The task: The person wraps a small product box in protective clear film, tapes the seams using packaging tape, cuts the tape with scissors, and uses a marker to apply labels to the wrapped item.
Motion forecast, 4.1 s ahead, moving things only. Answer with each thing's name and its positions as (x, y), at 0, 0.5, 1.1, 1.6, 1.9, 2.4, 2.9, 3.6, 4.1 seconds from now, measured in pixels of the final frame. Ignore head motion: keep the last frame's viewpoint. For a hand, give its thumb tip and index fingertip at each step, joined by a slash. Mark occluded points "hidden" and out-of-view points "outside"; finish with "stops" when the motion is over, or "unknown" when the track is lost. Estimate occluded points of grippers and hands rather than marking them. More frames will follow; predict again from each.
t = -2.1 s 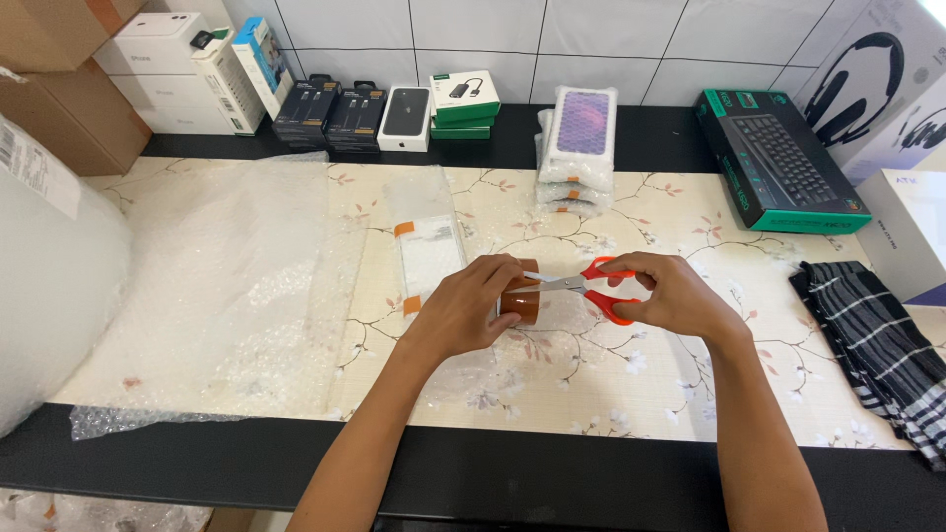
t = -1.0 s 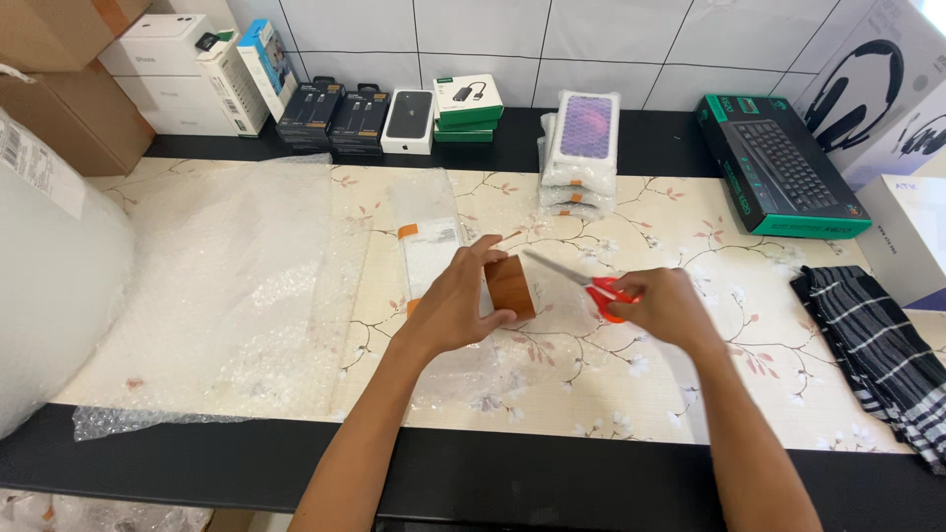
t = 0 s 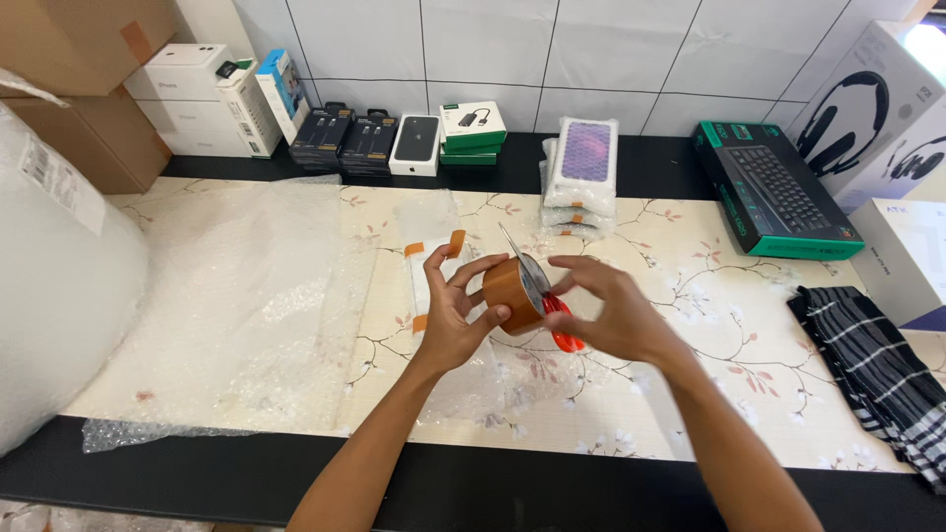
orange-handled scissors: (545, 294) (548, 267) (552, 282) stops
brown packing tape roll: (516, 294) (541, 276) (549, 279) stops
small strip of brown tape: (455, 242) (447, 241) (463, 257) (451, 372) (450, 387) (453, 369) (464, 358) (448, 381) (451, 395)
left hand: (517, 309)/(461, 244) (455, 272)/(443, 240) (453, 299)/(462, 262) (467, 437)/(452, 395) (449, 418)/(444, 410) (417, 392)/(417, 392) (464, 420)/(450, 400) (411, 409)/(440, 376) (452, 438)/(452, 409)
right hand: (546, 321)/(539, 300) (522, 296)/(558, 273) (459, 265)/(467, 257) (469, 426)/(459, 368) (469, 432)/(459, 390) (471, 428)/(462, 370) (487, 392)/(475, 360) (477, 432)/(455, 379) (480, 432)/(460, 399)

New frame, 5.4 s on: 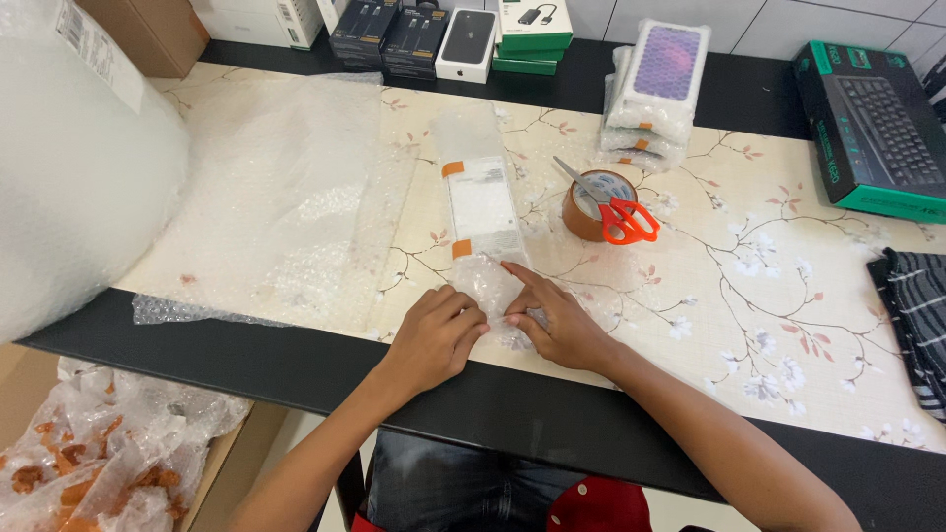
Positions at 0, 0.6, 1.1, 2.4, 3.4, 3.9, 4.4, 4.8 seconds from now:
small strip of brown tape: hidden (490, 289) (498, 277) (493, 246) (497, 214) (510, 255) (492, 265) (491, 265)
left hand: (488, 324)/(484, 322) (480, 311)/(478, 306) (491, 321)/(482, 307) (481, 294)/(481, 284) (489, 285)/(486, 259) (485, 264)/(480, 262) stops
right hand: (510, 319)/(503, 268) (505, 326)/(498, 295) (514, 320)/(506, 284) (507, 301)/(501, 252) (507, 273)/(509, 221) (512, 257)/(508, 244) (495, 284)/(492, 272) (492, 281)/(492, 265)

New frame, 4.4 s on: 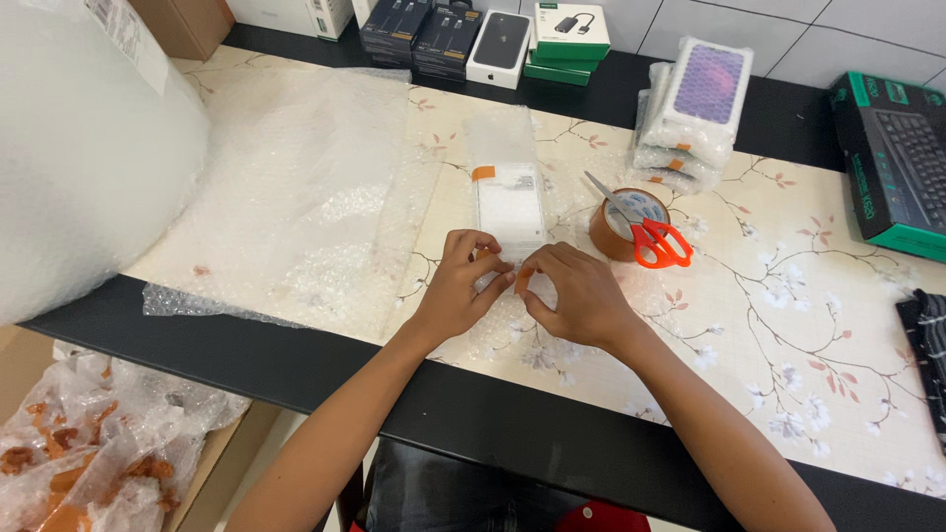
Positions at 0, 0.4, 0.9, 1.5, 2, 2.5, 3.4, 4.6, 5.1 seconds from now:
white box in bubble wrap: (508, 211) (508, 212) (507, 211) (506, 210) (508, 211) (510, 212) (518, 231) (476, 214) (498, 207)
small strip of brown tape: (523, 278) (521, 277) (520, 274) (517, 272) (518, 273) (518, 272) (500, 293) (445, 141) (497, 137)
left hand: (515, 274)/(509, 274) (515, 276)/(509, 275) (514, 274)/(509, 275) (511, 289)/(505, 267) (511, 291)/(506, 267) (487, 252)/(465, 215) (493, 222)/(479, 204) (439, 193)/(435, 179) (459, 187)/(461, 178)
right hand: (525, 298)/(523, 284) (521, 293)/(523, 278) (520, 288)/(522, 272) (524, 263)/(520, 261) (522, 255)/(527, 253) (545, 247)/(550, 234) (547, 259)/(555, 243) (486, 331)/(472, 307) (531, 240)/(542, 232)

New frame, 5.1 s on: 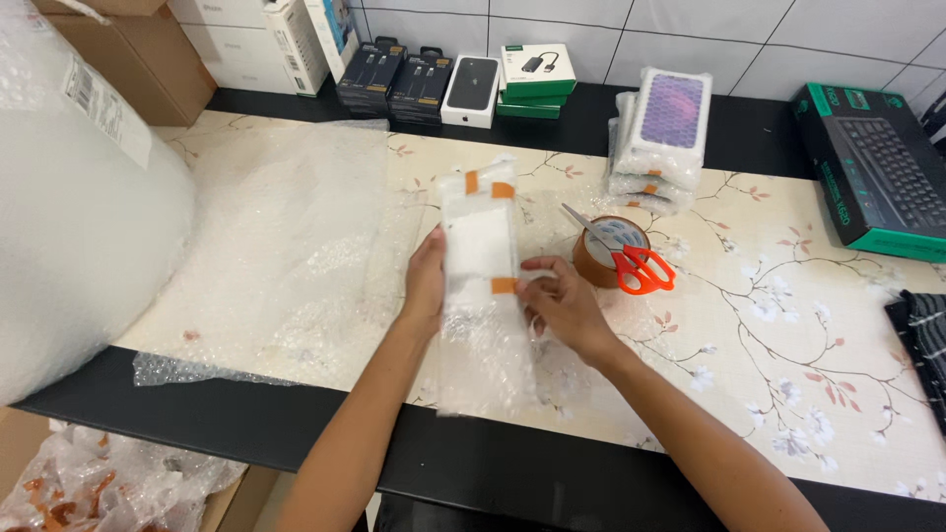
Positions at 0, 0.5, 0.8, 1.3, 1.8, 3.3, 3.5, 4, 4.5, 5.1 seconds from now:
orange-handled scissors: (618, 253) (618, 253) (618, 253) (622, 254) (653, 248) (636, 264) (641, 262) (644, 266) (638, 267) (692, 267)
brown packing tape roll: (610, 253) (610, 253) (610, 253) (610, 250) (612, 242) (601, 288) (600, 287) (603, 283) stops
white box in bubble wrap: (479, 248) (499, 245) (500, 240) stops
small strip of brown tape: (471, 182) (491, 187) (493, 186) stops
left hand: (439, 233)/(442, 222) (509, 290)/(501, 245) (503, 325)/(509, 259) (587, 282)/(575, 199) (620, 284)/(586, 176) (599, 274)/(599, 272) (596, 270)/(595, 273) (602, 270)/(597, 270) (595, 261)/(595, 258) (599, 294)/(595, 254)
right hand: (513, 280)/(525, 269) (532, 282)/(531, 260) (538, 304)/(541, 270) (616, 276)/(632, 236) (631, 263)/(638, 231) (616, 274)/(613, 274) (616, 270)/(615, 275) (621, 270)/(620, 272) (662, 269)/(669, 259) (724, 306)/(721, 266)

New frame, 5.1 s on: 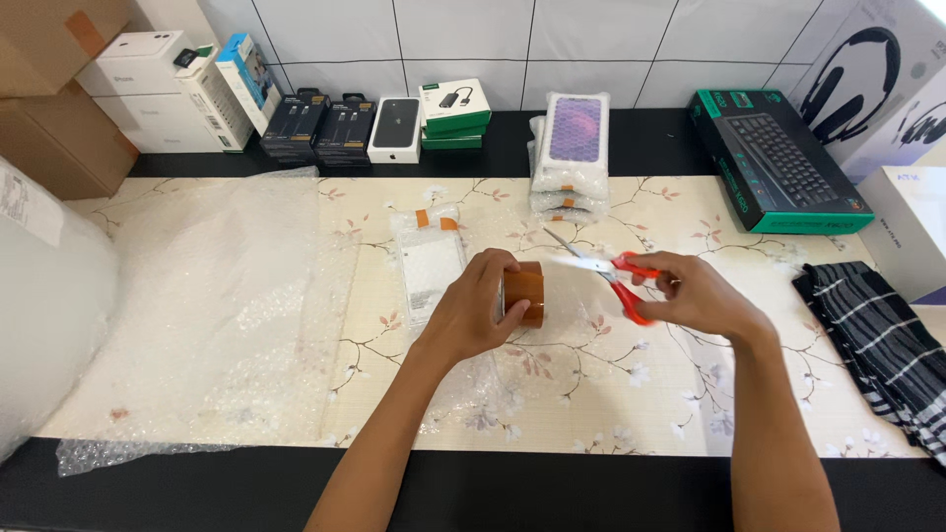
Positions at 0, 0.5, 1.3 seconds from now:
orange-handled scissors: (608, 270) (594, 290) (593, 288)
right hand: (639, 303)/(633, 266) (629, 325)/(605, 283) (630, 307)/(611, 281)

